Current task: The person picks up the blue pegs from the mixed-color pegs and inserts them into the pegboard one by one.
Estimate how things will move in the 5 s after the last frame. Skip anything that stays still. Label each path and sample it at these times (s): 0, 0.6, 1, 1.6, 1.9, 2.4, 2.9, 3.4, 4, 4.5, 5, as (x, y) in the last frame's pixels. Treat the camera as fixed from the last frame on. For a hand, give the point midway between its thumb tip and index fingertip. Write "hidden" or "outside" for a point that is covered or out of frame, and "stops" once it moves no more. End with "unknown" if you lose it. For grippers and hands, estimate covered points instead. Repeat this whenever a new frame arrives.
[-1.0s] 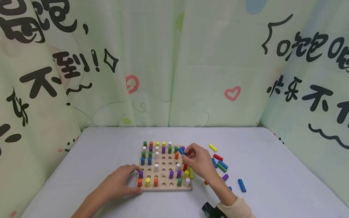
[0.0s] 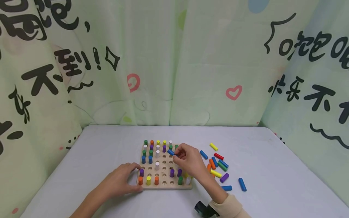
blue peg: (172, 153) (167, 154) (164, 158) (161, 159) (159, 160) stops
right hand: (179, 155) (174, 155) (172, 155) (167, 156) (166, 156) (164, 155) (164, 156) (167, 156) (178, 154) (187, 153) (195, 152)

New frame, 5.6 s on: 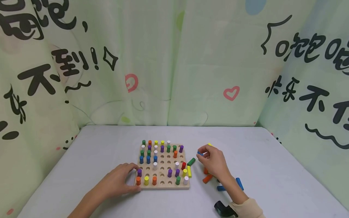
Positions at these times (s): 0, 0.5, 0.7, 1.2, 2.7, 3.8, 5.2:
blue peg: (200, 154) (201, 154) (201, 154) (201, 154) (200, 154) (198, 153) (181, 154)
right hand: (202, 153) (205, 154) (206, 155) (206, 155) (206, 156) (203, 155) (186, 155)

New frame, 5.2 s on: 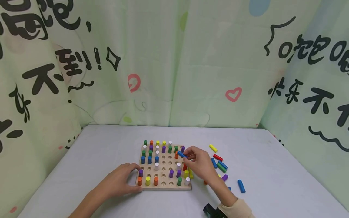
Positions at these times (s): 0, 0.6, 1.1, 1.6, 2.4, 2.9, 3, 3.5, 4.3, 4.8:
blue peg: (182, 155) (175, 156) (171, 156) (168, 158) (165, 161) stops
right hand: (188, 156) (181, 156) (177, 157) (174, 157) (171, 156) (171, 156) (171, 156) (174, 158) (189, 164) (199, 166)

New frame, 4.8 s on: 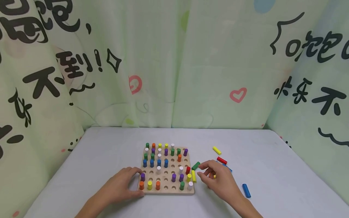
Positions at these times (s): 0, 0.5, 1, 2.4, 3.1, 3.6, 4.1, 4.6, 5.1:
blue peg: hidden hidden hidden (227, 168) (227, 168) (228, 168) (226, 166) (218, 164) (210, 162)
right hand: (202, 170) (210, 171) (219, 172) (234, 170) (232, 170) (233, 169) (231, 169) (223, 167) (217, 166)

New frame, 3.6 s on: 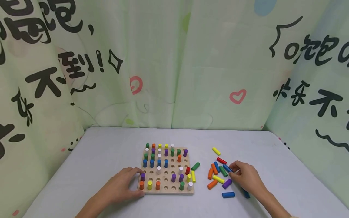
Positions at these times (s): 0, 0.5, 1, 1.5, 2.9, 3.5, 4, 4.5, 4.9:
blue peg: (227, 168) (226, 167) (218, 164) (210, 163) (192, 159) (184, 160) (180, 161) (177, 162) (174, 165)
right hand: (232, 170) (231, 169) (223, 167) (216, 166) (198, 161) (191, 160) (187, 160) (184, 160) (180, 160)

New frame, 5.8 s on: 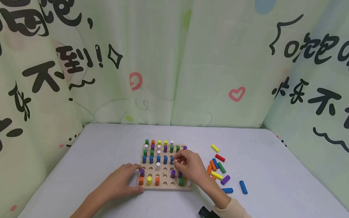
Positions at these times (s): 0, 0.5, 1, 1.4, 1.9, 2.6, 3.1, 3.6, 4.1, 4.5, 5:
right hand: (179, 160) (180, 163) (188, 163) (195, 165) (201, 166) (212, 165) (217, 167) (220, 167) stops

